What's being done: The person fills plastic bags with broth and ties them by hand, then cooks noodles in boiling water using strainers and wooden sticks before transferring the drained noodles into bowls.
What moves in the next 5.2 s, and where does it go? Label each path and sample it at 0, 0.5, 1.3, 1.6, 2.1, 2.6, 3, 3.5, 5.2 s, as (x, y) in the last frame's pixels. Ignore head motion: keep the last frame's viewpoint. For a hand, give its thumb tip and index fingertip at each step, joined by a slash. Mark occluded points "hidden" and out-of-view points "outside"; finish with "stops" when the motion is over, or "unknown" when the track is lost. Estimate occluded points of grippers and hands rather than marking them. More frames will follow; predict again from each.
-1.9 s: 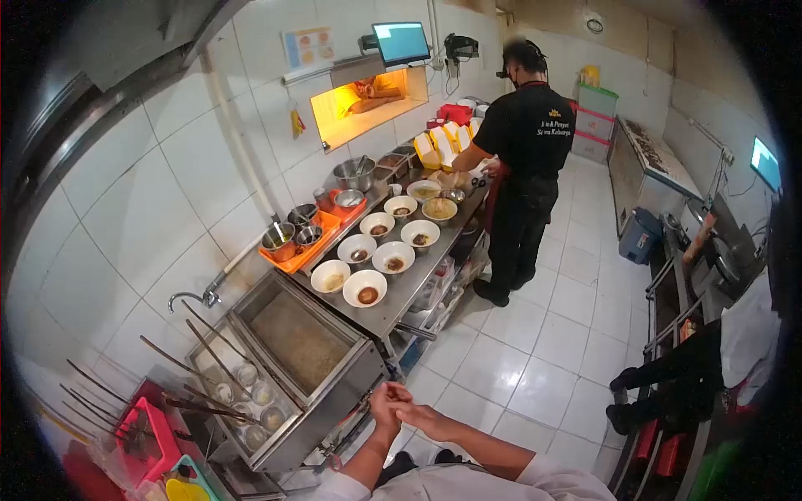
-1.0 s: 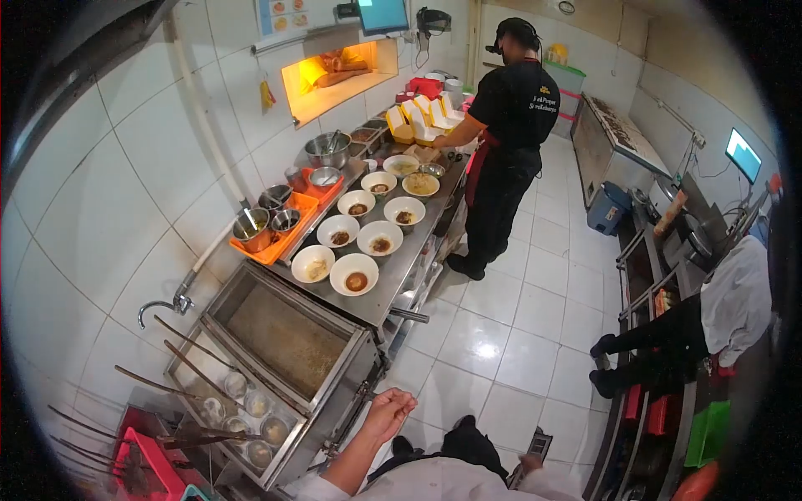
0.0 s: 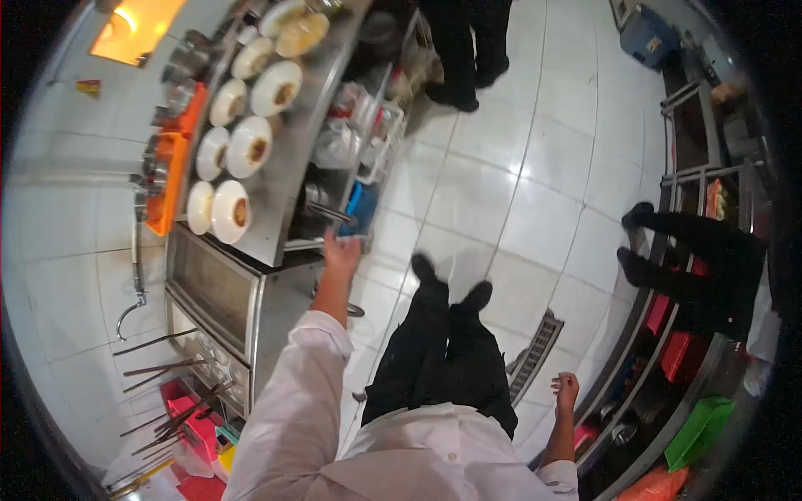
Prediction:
long-handled steel saucepan: (315, 204) (318, 198) (318, 205) (314, 204) (315, 216) (315, 202) (315, 188) (315, 188) hidden
left hand: (325, 228)/(342, 234) (351, 216)/(353, 220) (379, 228)/(375, 230) (355, 217)/(353, 220) (348, 219)/(346, 223) unknown
right hand: (561, 373)/(559, 374) (530, 397)/(527, 399) (539, 368)/(535, 370) (542, 339)/(538, 341) (541, 312)/(536, 314) unknown

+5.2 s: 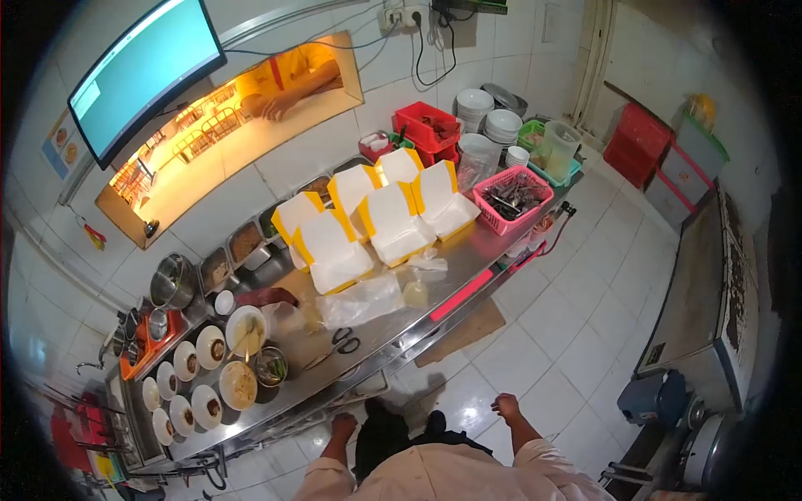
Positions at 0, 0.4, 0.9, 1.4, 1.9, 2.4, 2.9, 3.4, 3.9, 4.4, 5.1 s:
small clear plastic bag: hidden hidden hidden hidden hidden hidden hidden hidden hidden (532, 113) (578, 182)
left hand: (356, 422)/(353, 421) (384, 443)/(382, 451) (444, 341)/(437, 348) (461, 328)/(463, 333) (526, 313)/(525, 319) (535, 300)/(535, 306) (544, 299)/(543, 305) (550, 313)/(551, 319) (549, 311)/(549, 319) (542, 313)/(536, 318) (588, 191)/(575, 184)
right hand: (495, 403)/(492, 403) (480, 377)/(478, 379) (561, 345)/(559, 346) (579, 125)/(578, 128) (539, 135)/(531, 130) (542, 133)/(540, 133) (526, 129)/(525, 131) (528, 137)/(526, 137) (526, 129)/(529, 128) (530, 114)/(531, 113) (583, 171)/(581, 172)

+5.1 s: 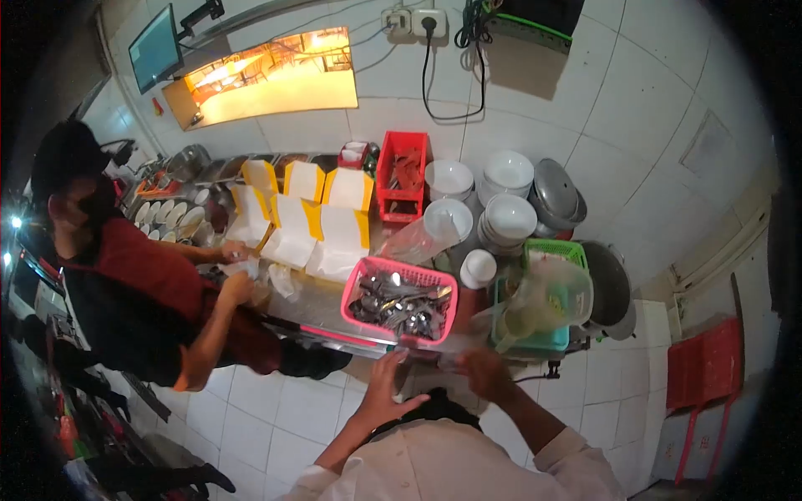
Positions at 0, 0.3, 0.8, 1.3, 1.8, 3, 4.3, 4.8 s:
small clear plastic bag: (439, 362) (432, 403) (523, 389) (575, 411) (636, 339) (401, 355) (435, 368) (470, 372)
left hand: (421, 383)/(411, 359) (433, 421)/(434, 417) (463, 394)/(456, 402) (593, 206)/(585, 212) (629, 257)/(628, 242) (352, 348)/(369, 346) (434, 378)/(430, 374) (467, 365)/(454, 371)
right hand: (468, 359)/(467, 357) (454, 384)/(449, 389) (545, 357)/(539, 367) (584, 388)/(582, 392) (639, 329)/(638, 328) (456, 331)/(442, 334) (447, 377)/(458, 374) (481, 370)/(486, 364)

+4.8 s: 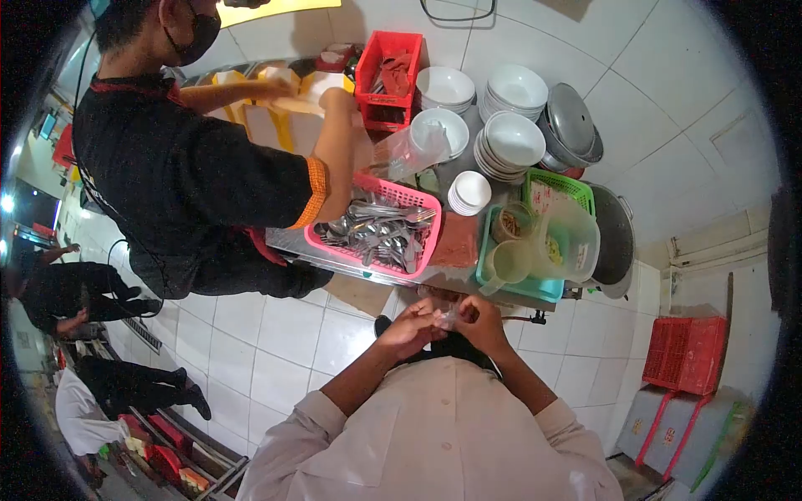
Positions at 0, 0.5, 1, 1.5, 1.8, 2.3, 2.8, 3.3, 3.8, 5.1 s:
small clear plastic bag: (445, 319) (451, 303) (454, 299) (465, 287) (463, 262) (469, 254) (475, 264) (481, 251) stops
translucent plastic measuring jug: (509, 263) (509, 263) (509, 263) (509, 263) (509, 263) (511, 264) (631, 282) (612, 243) (587, 248) (621, 240)
left hand: (442, 312)/(426, 317) (445, 303)/(435, 292) (452, 287)/(447, 282) (457, 278)/(454, 277) (461, 261)/(455, 257) (464, 255)/(465, 253) (478, 266)/(473, 253) (481, 249)/(474, 240) (478, 249)/(472, 248) (471, 245)/(468, 241)
right hand: (459, 318)/(465, 311) (467, 307)/(466, 298) (469, 292)/(461, 292) (475, 284)/(477, 269) (504, 288)/(503, 288) (515, 288)/(506, 298) (649, 310)/(644, 315) (622, 253)/(617, 258) (591, 246)/(593, 246) (650, 257)/(646, 265)

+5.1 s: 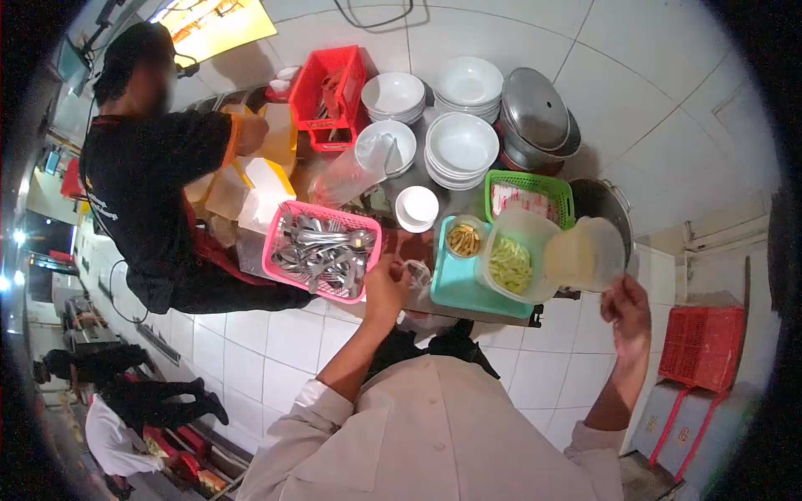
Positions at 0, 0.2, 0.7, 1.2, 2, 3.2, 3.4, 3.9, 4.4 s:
translucent plastic measuring jug: (585, 256) (499, 290) (438, 303) (433, 292) (425, 286) (424, 286) (425, 286) (423, 286) (445, 283)
right hand: (617, 281)/(613, 289) (542, 318)/(542, 327) (468, 323)/(470, 332) (464, 305)/(469, 311) (453, 293)/(458, 297) (450, 290)/(457, 295) (450, 290)/(457, 293) (447, 288)/(455, 291) (471, 295)/(477, 304)

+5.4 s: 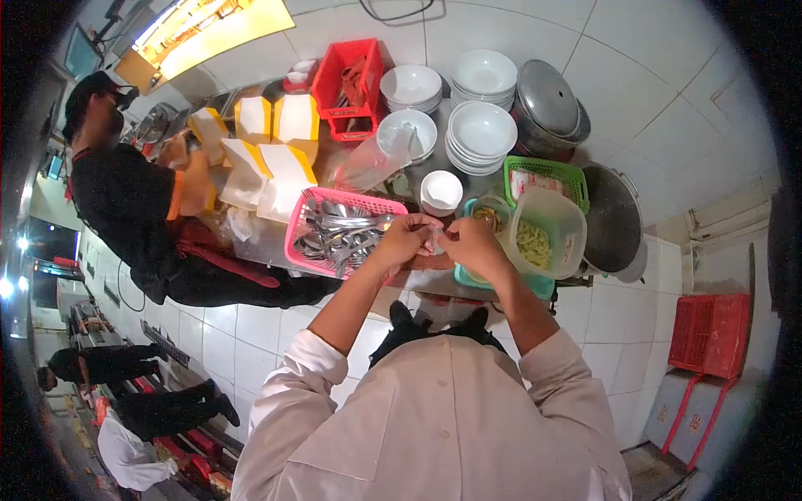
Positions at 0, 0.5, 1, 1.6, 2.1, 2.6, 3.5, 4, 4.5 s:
small clear plastic bag: (436, 238) (441, 186) (441, 190) (441, 188) (440, 189) (438, 187) (434, 185) stops
translucent plastic measuring jug: (479, 260) (480, 261) (480, 261) (480, 261) (483, 258) (468, 229) (453, 208) stops
left hand: (431, 229)/(440, 227) (430, 175)/(435, 173) (439, 177)/(442, 178) (442, 180)/(444, 181) (434, 184)/(439, 182) (429, 185)/(432, 184) (427, 183)/(430, 185) stops
right hand: (444, 234)/(455, 238) (453, 173)/(458, 176) (450, 181)/(454, 174) (467, 211)/(478, 207) (497, 275)/(497, 287) (494, 235)/(498, 251) (466, 192)/(474, 193) (463, 185)/(471, 185) (472, 197)/(479, 200)

